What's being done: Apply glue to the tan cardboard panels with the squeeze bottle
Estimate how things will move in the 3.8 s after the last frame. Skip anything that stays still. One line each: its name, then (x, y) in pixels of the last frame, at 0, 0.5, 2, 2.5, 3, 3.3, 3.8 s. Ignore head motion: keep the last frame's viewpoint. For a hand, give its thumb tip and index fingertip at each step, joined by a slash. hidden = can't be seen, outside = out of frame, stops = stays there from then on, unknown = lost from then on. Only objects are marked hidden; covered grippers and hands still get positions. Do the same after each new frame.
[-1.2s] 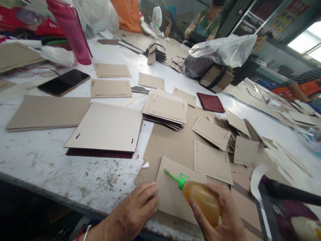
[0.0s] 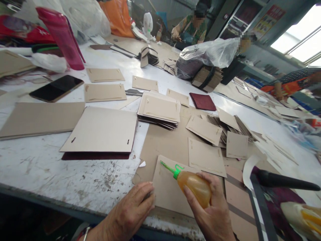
squeeze glue bottle with green nozzle: (192, 187) hidden (239, 206) (241, 223) (240, 215) (240, 210) (245, 233)

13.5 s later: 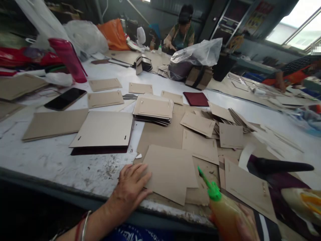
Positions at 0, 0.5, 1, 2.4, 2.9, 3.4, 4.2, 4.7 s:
squeeze glue bottle with green nozzle: hidden (186, 176) (173, 158) (172, 157) (194, 165) (224, 193) (214, 176) (219, 186)
left hand: (148, 185)/(152, 175) (150, 183)/(156, 179) (147, 181)/(154, 177) (149, 182)/(155, 178) (148, 183)/(155, 179) (150, 186)/(157, 182) (151, 186)/(159, 185) (150, 187)/(158, 187)

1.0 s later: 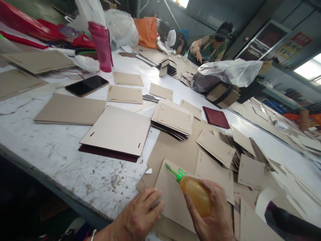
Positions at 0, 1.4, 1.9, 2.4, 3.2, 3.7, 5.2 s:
squeeze glue bottle with green nozzle: (194, 193) (194, 192) (222, 212) outside (238, 229) outside hidden
left hand: (155, 209)/(163, 206) (157, 211)/(164, 207) (157, 213)/(165, 209) (158, 218)/(166, 214) (159, 219)/(167, 218) (158, 219)/(166, 220) (147, 217)/(155, 212)
right hand: (191, 195)/(200, 184) (191, 191)/(197, 182) (228, 207)/(227, 197) outside (233, 225)/(247, 219) outside/(251, 237) unknown

